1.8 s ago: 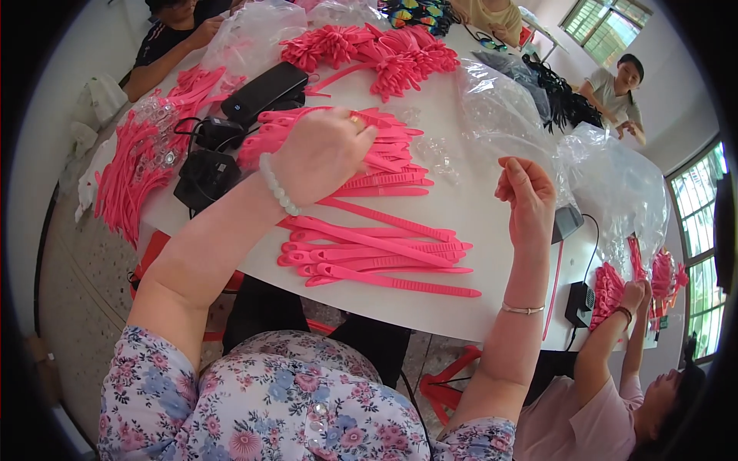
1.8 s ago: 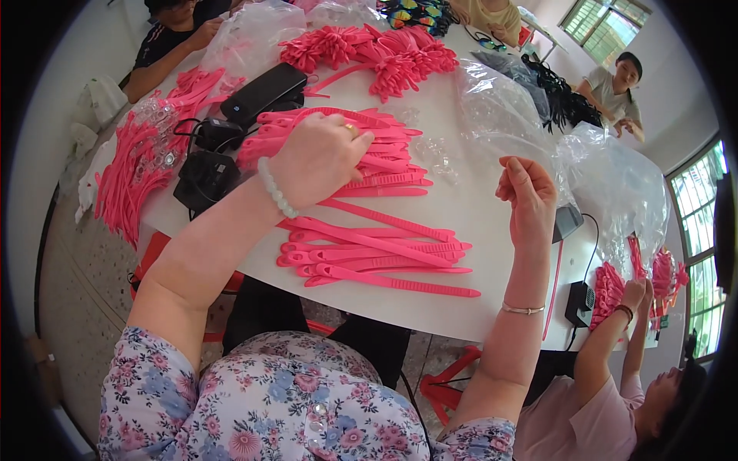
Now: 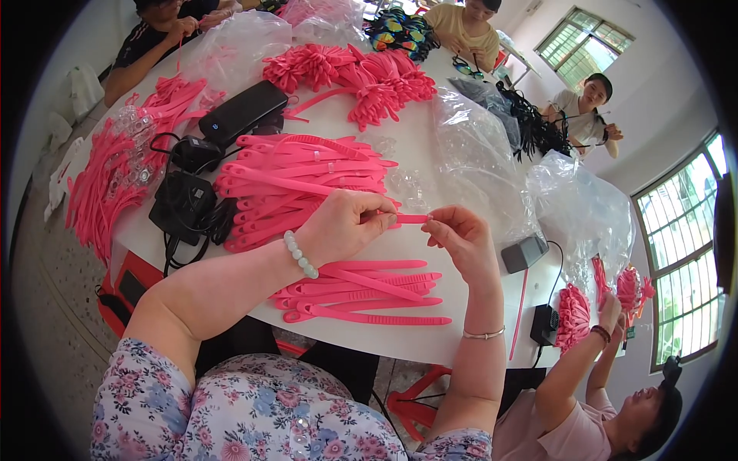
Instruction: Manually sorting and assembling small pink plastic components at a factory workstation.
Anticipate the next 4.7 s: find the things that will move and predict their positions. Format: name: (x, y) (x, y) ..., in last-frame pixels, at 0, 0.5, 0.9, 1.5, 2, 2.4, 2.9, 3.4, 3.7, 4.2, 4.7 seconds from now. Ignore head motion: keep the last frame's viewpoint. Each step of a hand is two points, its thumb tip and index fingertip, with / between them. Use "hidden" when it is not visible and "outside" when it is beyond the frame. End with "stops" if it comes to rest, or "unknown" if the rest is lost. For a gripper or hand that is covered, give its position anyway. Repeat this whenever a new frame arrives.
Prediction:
pink silicone strap: (375, 217) (380, 217) (387, 235) (389, 232) (382, 215) (329, 146) hidden hidden hidden hidden hidden
pink silicone strap: (363, 265) (363, 265) (363, 265) (363, 265) (363, 265) (363, 265) (386, 269) (386, 231) (375, 219) stops
left hand: (389, 217)/(393, 213) (390, 225)/(394, 216) (401, 243)/(414, 219) (402, 240)/(404, 225) (407, 217)/(403, 202) (344, 185)/(342, 164) (386, 265)/(382, 253) (392, 228)/(404, 220) (389, 219)/(395, 209) stops
right hand: (432, 221)/(429, 218) (429, 229)/(428, 233) (416, 241)/(415, 243) (468, 229)/(464, 233) (484, 207)/(475, 215) (491, 197)/(474, 208) (533, 202)/(520, 206) (477, 215)/(477, 213) (455, 214)/(453, 209) (434, 212)/(425, 204) (438, 211)/(427, 203)

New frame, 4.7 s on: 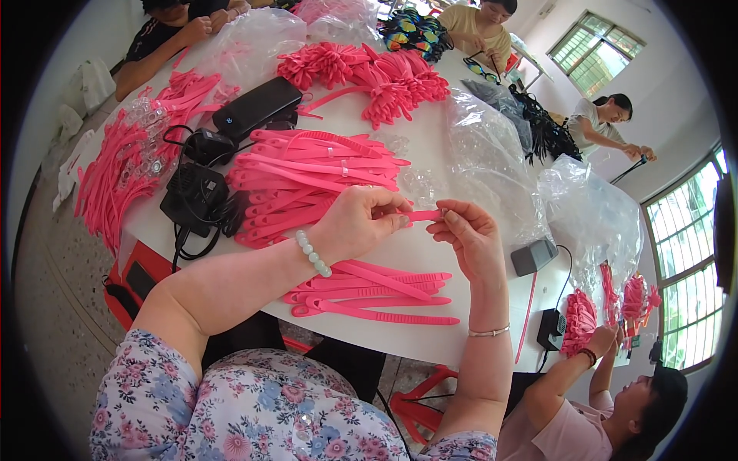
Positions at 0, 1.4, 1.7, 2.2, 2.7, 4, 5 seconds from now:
pink silicone strap: (383, 214) (385, 231) (391, 225) (376, 172) hidden hidden hidden
left hand: (404, 221)/(407, 212) (416, 236)/(423, 216) (414, 230)/(416, 214) (389, 174)/(393, 154) (413, 239)/(409, 215) (282, 190)/(285, 184) (406, 220)/(402, 225)
right hand: (449, 211)/(439, 202) (441, 221)/(439, 228) (470, 213)/(467, 219) (510, 203)/(485, 186) (496, 208)/(465, 181) (494, 202)/(462, 182) (464, 223)/(447, 183)

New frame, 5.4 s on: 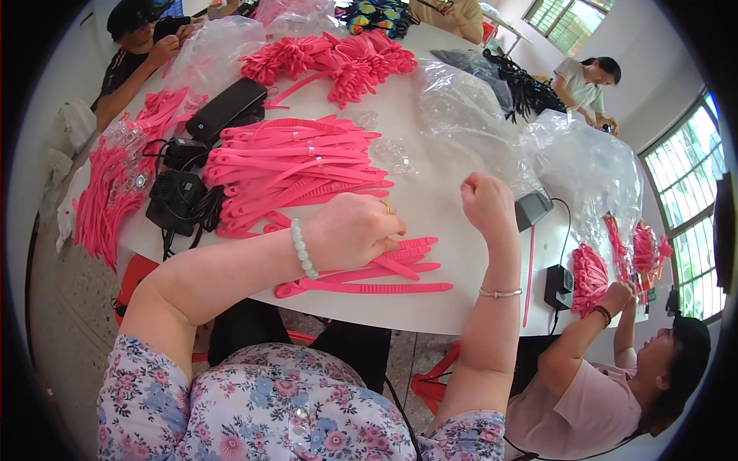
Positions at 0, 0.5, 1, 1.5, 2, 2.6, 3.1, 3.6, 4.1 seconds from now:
pink silicone strap: (381, 245) (379, 239) (384, 207) (361, 212) (359, 210) (358, 193) (350, 185) (349, 182) (348, 188)
left hand: (394, 245)/(391, 235) (388, 241)/(398, 229) (388, 214)/(404, 201) (390, 216)/(410, 196) (392, 216)/(409, 197) (391, 199)/(398, 192) (389, 191)/(396, 183) (388, 186)/(396, 180) (387, 194)/(392, 203)
right hand: (466, 184)/(464, 183) (476, 184)/(479, 173) (485, 182)/(484, 185) (509, 211)/(512, 210) (498, 205)/(497, 207) (511, 204)/(510, 203) (466, 186)/(465, 184) (433, 173)/(422, 168) (425, 185)/(416, 176)

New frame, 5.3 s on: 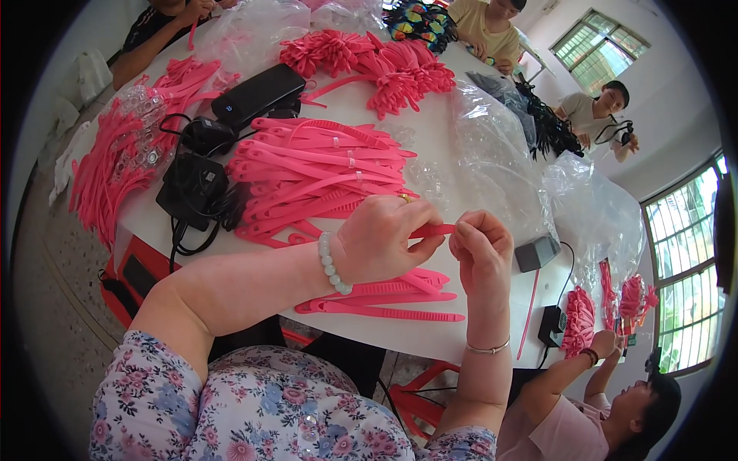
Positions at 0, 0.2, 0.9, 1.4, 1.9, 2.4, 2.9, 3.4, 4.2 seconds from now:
pink silicone strap: (413, 233) (413, 233) (423, 230) (338, 90) hidden hidden hidden hidden hidden
pink silicone strap: (394, 274) (394, 274) (394, 274) (394, 274) (394, 274) (402, 250) (396, 215) (400, 214) (458, 259)
left hand: (433, 239)/(435, 225) (431, 236)/(429, 225) (436, 236)/(433, 224) (399, 15)/(412, 12) (374, 211)/(378, 178) (399, 246)/(404, 241) (396, 212)/(402, 208) (397, 217)/(404, 212) (419, 256)/(441, 229)
right hand: (461, 226)/(461, 231) (473, 220)/(472, 227) (508, 214)/(500, 221) (502, 243)/(501, 236) (502, 233)/(503, 234) (488, 225)/(482, 222) (465, 210)/(455, 208) (453, 219)/(444, 216) (435, 246)/(436, 246)

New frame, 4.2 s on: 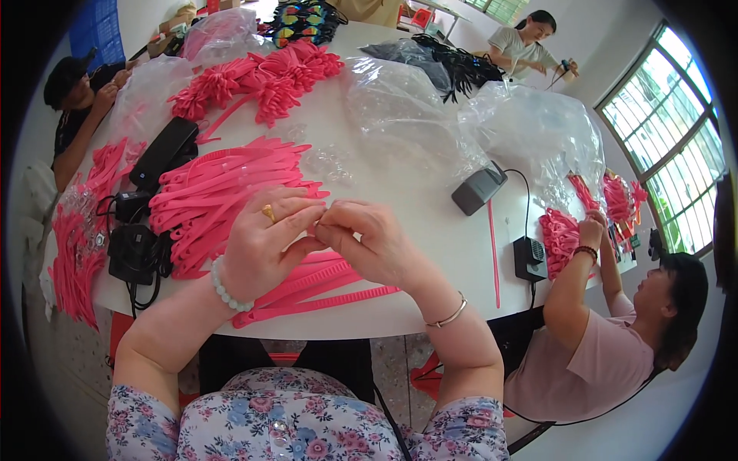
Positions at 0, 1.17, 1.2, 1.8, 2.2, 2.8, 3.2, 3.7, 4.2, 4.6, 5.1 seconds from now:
pink silicone strap: (302, 228) (201, 169) (199, 155) hidden hidden hidden hidden hidden hidden hidden hidden
pink silicone strap: (281, 263) (281, 263) (281, 263) (281, 263) (292, 263) (265, 210) (260, 202) (269, 201) (262, 208) (263, 221) (258, 217)
left hand: (318, 239)/(321, 206) (260, 170)/(247, 151) (251, 158)/(238, 140) (303, 243)/(290, 232) (321, 262)/(316, 248) (300, 205)/(311, 203) (294, 197)/(295, 187) (293, 201)/(296, 190) (295, 202)/(295, 193) (306, 212)/(304, 198) (306, 212)/(303, 198)
right hand: (329, 224)/(331, 224) (413, 160)/(398, 172) (421, 157)/(405, 169) (424, 164)/(420, 158) (424, 161)/(424, 155) (391, 148)/(392, 147) (343, 181)/(345, 178) (344, 180)/(344, 179) (341, 198)/(341, 195) (326, 208)/(324, 201) (325, 201)/(327, 203)

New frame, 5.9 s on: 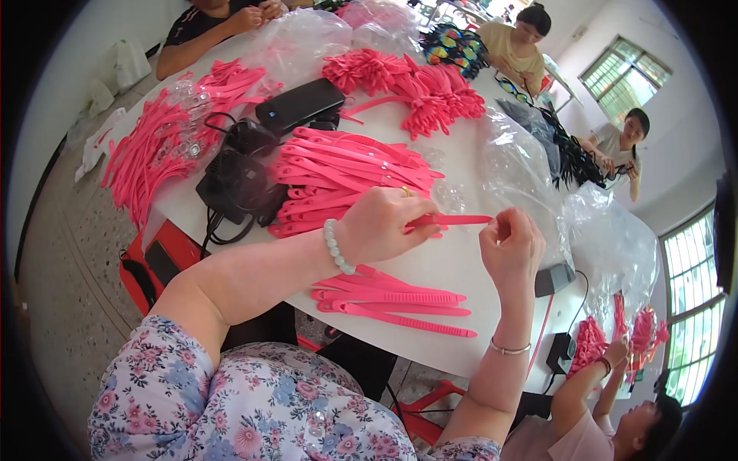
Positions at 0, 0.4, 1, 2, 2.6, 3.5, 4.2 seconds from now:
pink silicone strap: (420, 222) (433, 179) hidden hidden hidden hidden hidden
pink silicone strap: hidden (392, 287) (392, 287) (405, 265) (423, 214) (410, 210) (408, 215)
left hand: (435, 229)/(434, 215) (452, 191)/(448, 166) (423, 230)/(414, 218) (435, 272)/(434, 270) (424, 223)/(439, 203) (431, 212)/(433, 210) (429, 218)/(433, 214)
right hand: (497, 225)/(501, 227) (504, 213)/(497, 218) (513, 232)/(512, 236) (525, 235)/(524, 235) (477, 213)/(466, 201) (470, 217)/(465, 210) (446, 227)/(443, 213)

